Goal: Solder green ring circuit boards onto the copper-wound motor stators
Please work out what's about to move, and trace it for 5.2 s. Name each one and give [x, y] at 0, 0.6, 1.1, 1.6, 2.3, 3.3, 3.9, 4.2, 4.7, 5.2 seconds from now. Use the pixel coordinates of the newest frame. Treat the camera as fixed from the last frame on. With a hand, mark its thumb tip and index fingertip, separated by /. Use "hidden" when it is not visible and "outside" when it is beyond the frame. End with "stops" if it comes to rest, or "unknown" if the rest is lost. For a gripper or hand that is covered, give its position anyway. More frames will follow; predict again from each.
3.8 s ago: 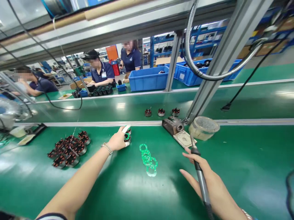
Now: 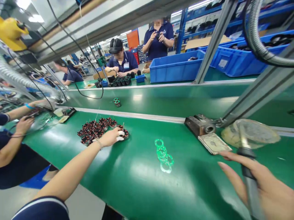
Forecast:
soldering iron: hidden [172, 173] [170, 191] outside outside outside outside outside outside outside
copper-wound motor stator: [123, 134] [128, 170] [134, 182] [139, 193] [145, 202] [148, 199] [148, 199] [148, 199] [149, 200] [153, 201]
green ring circuit board: [166, 167] [162, 165] [160, 179] [164, 204] [165, 202] [165, 202] [165, 202] [165, 202] [165, 202] [177, 211]
left hand: [122, 136]/[124, 134] [126, 174]/[128, 168] [126, 192]/[127, 169] [143, 206]/[139, 181] [146, 206]/[149, 193] [148, 202]/[153, 192] [148, 202]/[153, 191] [148, 202]/[152, 191] [148, 202]/[153, 191] [155, 215]/[153, 186]

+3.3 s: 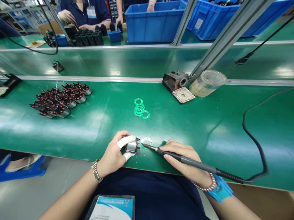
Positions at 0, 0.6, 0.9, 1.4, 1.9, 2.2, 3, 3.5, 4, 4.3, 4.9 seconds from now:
soldering iron: [183, 159] [182, 162] [185, 161] [186, 158] [178, 152] [171, 148] [151, 146] [151, 150] [151, 152] [149, 149] [165, 164]
copper-wound motor stator: [132, 145] [132, 146] [132, 146] [133, 146] [136, 146] [138, 144] stops
green ring circuit board: [147, 143] [147, 143] [147, 143] [147, 143] [156, 145] [151, 144] [140, 144] [142, 145] [140, 143] stops
left hand: [132, 148]/[136, 139] [132, 148]/[136, 138] [132, 148]/[135, 139] [132, 148]/[136, 138] [139, 154]/[136, 135] [141, 153]/[138, 136] [141, 151]/[140, 136] stops
right hand: [165, 152]/[159, 152] [165, 154]/[158, 154] [168, 153]/[162, 152] [172, 154]/[167, 145] [159, 144]/[161, 140] [151, 150]/[158, 135] [136, 151]/[136, 137] [139, 152]/[135, 141] [138, 148]/[137, 138] [135, 148]/[134, 138] [155, 155]/[150, 151]

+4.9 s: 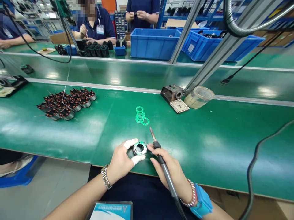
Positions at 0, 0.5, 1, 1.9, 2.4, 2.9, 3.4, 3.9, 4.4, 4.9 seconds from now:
soldering iron: [164, 166] [162, 167] [151, 156] [151, 150] [170, 164] [175, 168] [178, 168] [163, 157] [155, 159] [150, 158]
left hand: [141, 154]/[138, 141] [143, 154]/[139, 142] [129, 152]/[134, 143] [140, 148]/[135, 150] [138, 148]/[134, 151] [136, 149]/[134, 151] [137, 149]/[134, 151] [137, 148]/[134, 151] [139, 155]/[136, 155] [138, 152]/[135, 155]
right hand: [154, 158]/[151, 154] [153, 158]/[149, 154] [141, 159]/[142, 145] [140, 144]/[137, 142] [158, 155]/[153, 153] [161, 160]/[154, 158] [164, 160]/[155, 157] [151, 155]/[146, 148] [144, 157]/[142, 146] [141, 150]/[137, 148]

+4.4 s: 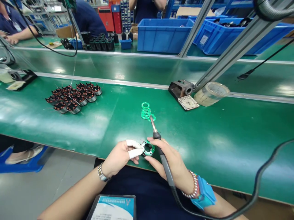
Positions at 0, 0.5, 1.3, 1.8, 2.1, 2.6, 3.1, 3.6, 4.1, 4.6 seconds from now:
soldering iron: [163, 156] [157, 155] [188, 167] [187, 167] [193, 165] [189, 167] [191, 162] [160, 153] [154, 156] [149, 147]
copper-wound motor stator: [147, 149] [145, 148] [147, 149] [147, 149] [146, 149] [147, 149] [147, 149] [143, 149] [143, 149] [139, 150]
green ring circuit board: [148, 148] [145, 147] [148, 148] [147, 147] [147, 148] [147, 148] [147, 148] [143, 147] [143, 147] [140, 149]
left hand: [145, 151]/[142, 151] [144, 148]/[141, 151] [143, 150]/[140, 152] [143, 150]/[139, 152] [143, 151]/[139, 152] [143, 150]/[140, 152] [143, 150]/[139, 151] [133, 151]/[138, 151] [139, 153]/[138, 156] [139, 150]/[134, 150]
right hand: [150, 153]/[149, 143] [148, 146]/[144, 144] [171, 160]/[163, 158] [170, 160]/[162, 159] [175, 157]/[166, 156] [171, 159]/[162, 158] [175, 158]/[167, 152] [149, 150]/[142, 148] [148, 152]/[139, 148] [140, 142]/[136, 138]

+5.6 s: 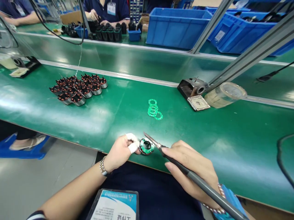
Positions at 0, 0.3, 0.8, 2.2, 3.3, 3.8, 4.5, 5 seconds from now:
soldering iron: [186, 171] [189, 172] [188, 175] [161, 153] [160, 154] [167, 152] [166, 155] [172, 156]
copper-wound motor stator: [146, 147] [146, 146] [146, 146] [146, 146] [147, 144] [151, 148] [151, 147] [156, 150]
green ring circuit board: [147, 145] [146, 145] [147, 145] [147, 144] [148, 143] [152, 147] [152, 146] [157, 149]
left hand: [141, 143]/[138, 146] [141, 143]/[137, 146] [141, 143]/[137, 146] [138, 142]/[137, 147] [139, 154]/[143, 140] [140, 146]/[144, 139] [140, 151]/[147, 147] [142, 148]/[148, 144]
right hand: [167, 160]/[161, 152] [170, 161]/[161, 158] [169, 161]/[159, 158] [148, 151]/[147, 138] [147, 149]/[149, 138] [154, 150]/[152, 138] [153, 151]/[153, 138] [158, 153]/[157, 140]

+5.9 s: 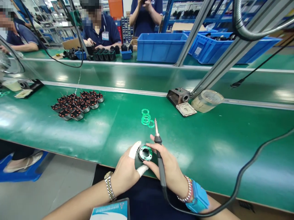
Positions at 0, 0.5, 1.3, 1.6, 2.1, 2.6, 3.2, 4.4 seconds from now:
soldering iron: [160, 160] [219, 114] [163, 127] [168, 147] [164, 156] [158, 155] [172, 163] [188, 166]
copper-wound motor stator: [145, 154] [133, 103] [138, 95] stops
green ring circuit board: [146, 153] [133, 101] [138, 92] stops
copper-wound motor stator: hidden hidden [95, 106] [119, 132] [129, 146] [134, 152] [136, 154] [140, 155]
green ring circuit board: [151, 123] [151, 123] [158, 124] [159, 142] [155, 148] [148, 149] [154, 151] [154, 150]
left hand: [143, 162]/[143, 142] [137, 107]/[132, 96] [98, 107]/[97, 104] [122, 134]/[120, 132] [121, 155]/[117, 136] [138, 158]/[137, 143] [140, 162]/[138, 148] [142, 160]/[143, 148]
right hand: [148, 159]/[148, 145] [203, 109]/[208, 107] [160, 125]/[155, 119] [160, 144]/[158, 136] [158, 152]/[153, 147] [150, 149]/[147, 143] [161, 156]/[157, 153] [172, 159]/[167, 159]

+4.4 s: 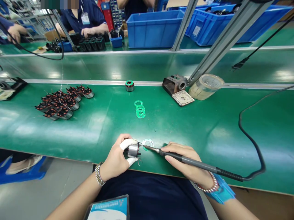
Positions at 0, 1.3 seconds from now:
right hand: [166, 152]/[161, 153] [171, 151]/[166, 146]

